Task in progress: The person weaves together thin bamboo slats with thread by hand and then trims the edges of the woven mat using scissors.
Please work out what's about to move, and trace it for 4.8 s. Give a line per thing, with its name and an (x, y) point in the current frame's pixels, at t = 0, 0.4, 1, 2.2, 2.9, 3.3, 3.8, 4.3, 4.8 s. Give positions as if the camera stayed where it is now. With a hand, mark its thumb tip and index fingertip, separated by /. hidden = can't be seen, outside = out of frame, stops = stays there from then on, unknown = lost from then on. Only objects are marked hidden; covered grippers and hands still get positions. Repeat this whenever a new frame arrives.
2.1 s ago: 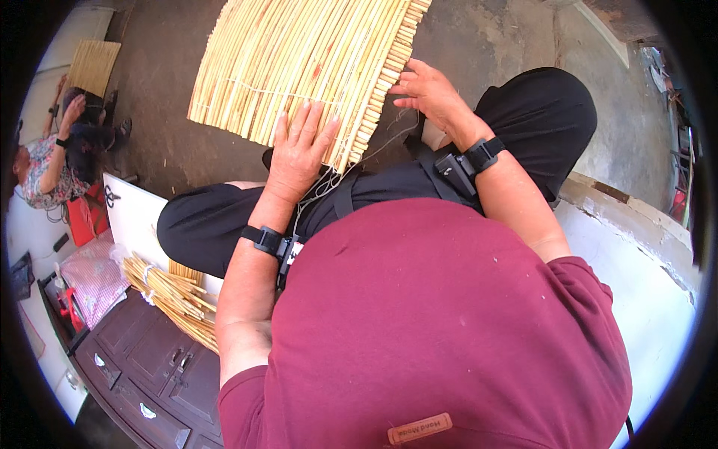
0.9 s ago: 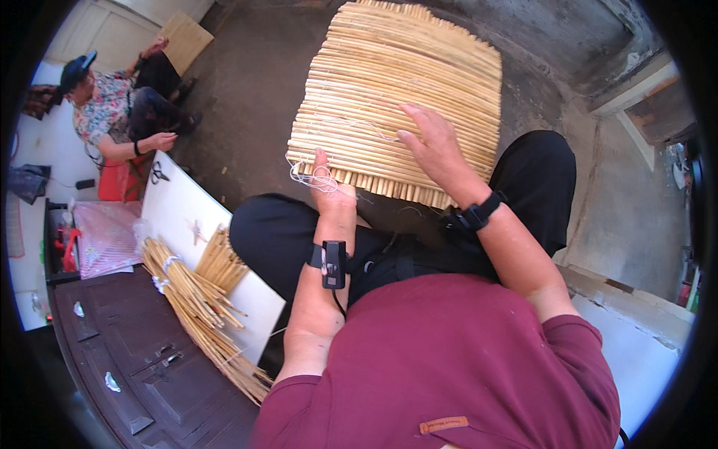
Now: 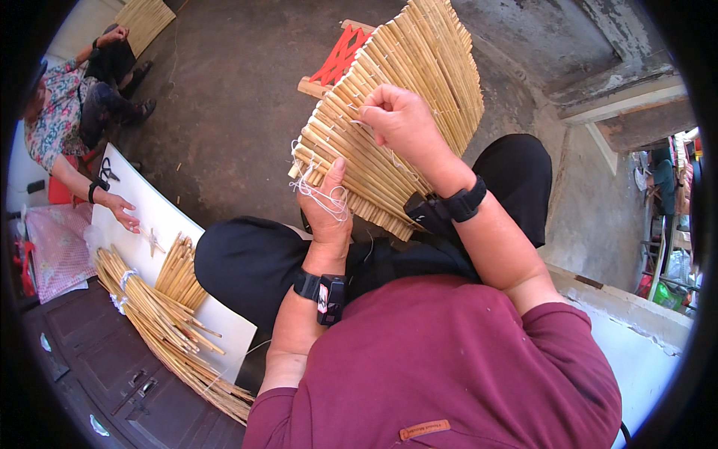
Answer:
woven bamboo slat mat: (402, 107) (407, 109) (513, 152) (458, 128) (447, 133) (444, 134) (444, 136) (447, 134) (418, 27)
white binding thread: (365, 127) (369, 140) (499, 218) hidden hidden hidden hidden hidden (391, 103)
left hand: (342, 158)/(327, 143) (347, 163)/(333, 149) (444, 240)/(427, 184) (444, 216)/(461, 200) (431, 218)/(452, 203) (428, 219)/(448, 205) (427, 218)/(442, 200) (431, 214)/(450, 200) (372, 138)/(335, 85)
right hand: (366, 106)/(371, 111) (359, 116)/(361, 128) (533, 197)/(519, 201) (469, 189)/(460, 192) (453, 170)/(434, 166) (446, 174)/(429, 173) (448, 174)/(430, 174) (461, 217)/(453, 196) (487, 175)/(477, 150)

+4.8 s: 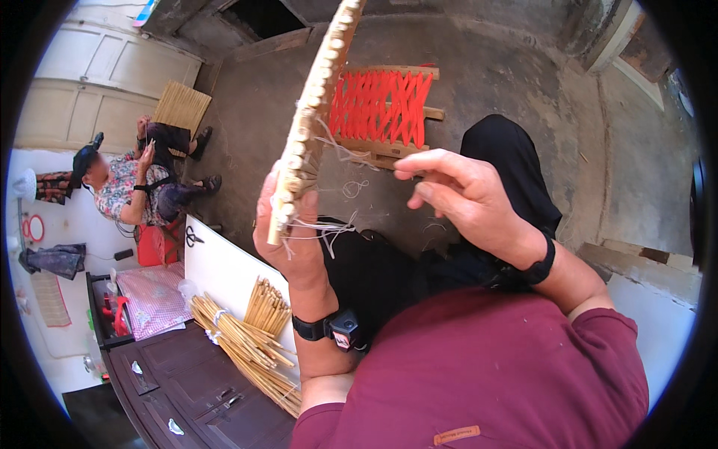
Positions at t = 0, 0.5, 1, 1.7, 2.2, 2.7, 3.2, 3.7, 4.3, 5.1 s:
woven bamboo slat mat: (316, 95) (304, 79) (399, 119) (333, 105) (332, 100) (387, 118) (416, 143) (409, 143) (401, 140) (402, 143)
white binding thread: (342, 152) (318, 127) (362, 163) (395, 191) (344, 130) hidden hidden hidden hidden hidden
left hand: (312, 193)/(278, 168) (290, 179)/(258, 159) (407, 213)/(403, 190) (338, 184)/(300, 157) (342, 183)/(302, 155) (392, 197)/(371, 167) (407, 218)/(417, 207) (444, 212)/(443, 216) (444, 229)/(442, 237) (431, 206)/(430, 207)
right hand: (426, 187)/(407, 168) (318, 133)/(310, 114) (417, 183)/(407, 180) (458, 252)/(458, 248) (352, 153)/(346, 144) (434, 221)/(424, 196) (478, 147)/(454, 151) (458, 162)/(436, 163) (448, 161)/(429, 161) (449, 161)/(431, 167)

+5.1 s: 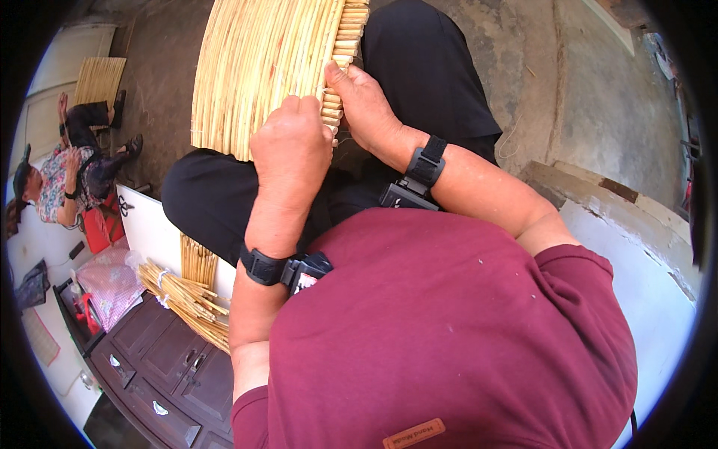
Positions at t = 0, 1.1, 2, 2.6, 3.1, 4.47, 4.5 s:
woven bamboo slat mat: (278, 54) (280, 55) (274, 59) (272, 54) (260, 60) stops
white binding thread: hidden hidden (351, 129) (365, 151) (341, 169) (406, 164) (407, 164)
left hand: (310, 118)/(309, 119) (317, 111)/(322, 115) (344, 158)/(364, 137) (350, 190)/(385, 183) (332, 120)/(353, 125) (326, 136)/(359, 129) (316, 131)/(354, 113)
right hand: (329, 63)/(313, 74) (342, 52)/(322, 65) (336, 59)/(315, 70) (350, 107)/(354, 138) (359, 231)/(378, 224) (442, 240)/(454, 242) (439, 241)/(453, 242)

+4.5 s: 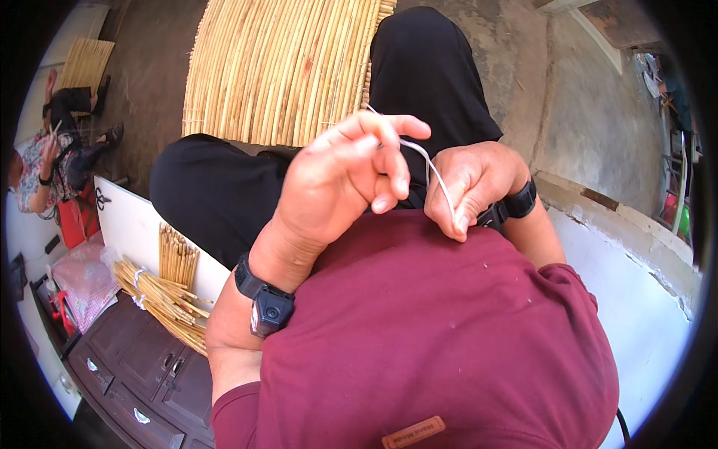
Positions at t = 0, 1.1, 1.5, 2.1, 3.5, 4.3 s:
woven bamboo slat mat: (287, 45) (289, 54) (290, 48) (280, 45) (266, 69) (266, 69)
white binding thread: (432, 166) (375, 131) (376, 144) (376, 139) (317, 125) (311, 86)
left hand: (346, 125)/(386, 111) (384, 155)/(391, 152) (344, 150)/(322, 97) (339, 133)/(313, 76) (241, 168)/(247, 164) (308, 123)/(307, 124)
right hand: (455, 241)/(462, 244) (348, 115)/(343, 115) (366, 104)/(360, 99) (400, 157)/(405, 164) (377, 111)/(387, 117) (318, 62)/(306, 60)

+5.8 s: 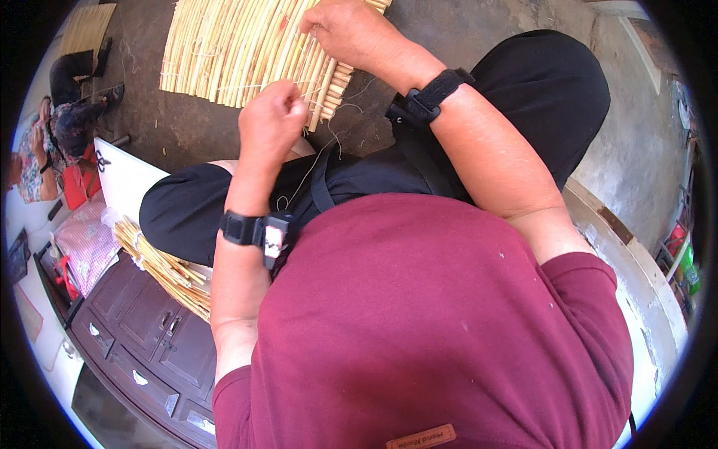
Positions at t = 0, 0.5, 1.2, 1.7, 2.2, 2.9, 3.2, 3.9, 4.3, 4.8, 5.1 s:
white binding thread: (309, 67) (306, 75) (219, 166) (235, 182) (287, 120) (365, 104) (274, 141) (406, 153) (470, 246) (232, 56) (238, 6)
left hand: (296, 101)/(293, 101) (295, 89)/(291, 88) (104, 285)/(106, 274) (134, 286)/(120, 284) (292, 121)/(289, 122) (224, 137)/(218, 123) (248, 136)/(248, 124) (386, 140)/(396, 116) (389, 311)/(415, 291) (65, 215)/(76, 211) (80, 156)/(87, 146)
right hand: (323, 29)/(313, 31) (324, 26)/(313, 28) (316, 52)/(306, 52) (317, 53)/(307, 51) (392, 27)/(384, 15) (463, 91)/(474, 119) (402, 120)/(398, 96) (426, 177)/(436, 170) (480, 297)/(490, 287) (481, 83)/(483, 101) (504, 15)/(499, 24)

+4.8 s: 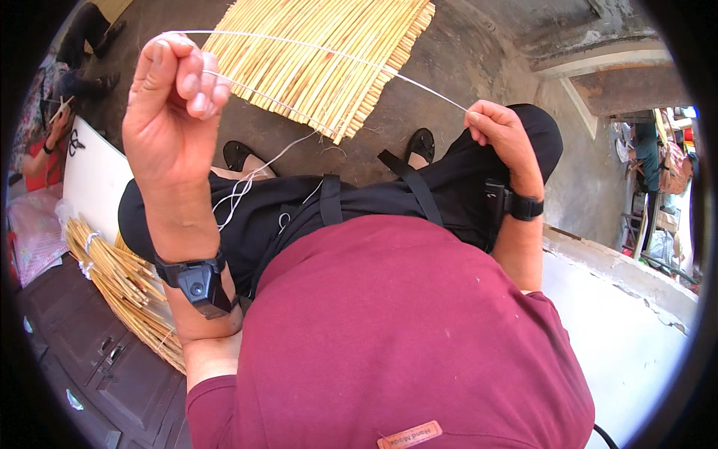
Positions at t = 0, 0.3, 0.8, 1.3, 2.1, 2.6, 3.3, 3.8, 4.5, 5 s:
white binding thread: (331, 51) (331, 23) (500, 53) (465, 105) (365, 107) (327, 119) (328, 114) (325, 127) (323, 138) (322, 138)
left hand: (154, 49)/(181, 50) (151, 48)/(167, 43) (250, 83)/(257, 79) (314, 144)/(315, 144) (335, 131)/(342, 107) (325, 88)/(334, 104) (307, 138)/(309, 141) (321, 136)/(323, 140) stops
right hand: (468, 116)/(468, 128) (483, 76)/(479, 81) (647, 99)/(646, 81) (641, 55)/(646, 71) (414, 42)/(394, 37) (344, 74)/(335, 63) (361, 69)/(359, 75) (337, 124)/(331, 120) (347, 140)/(331, 133) (346, 139)/(329, 131)

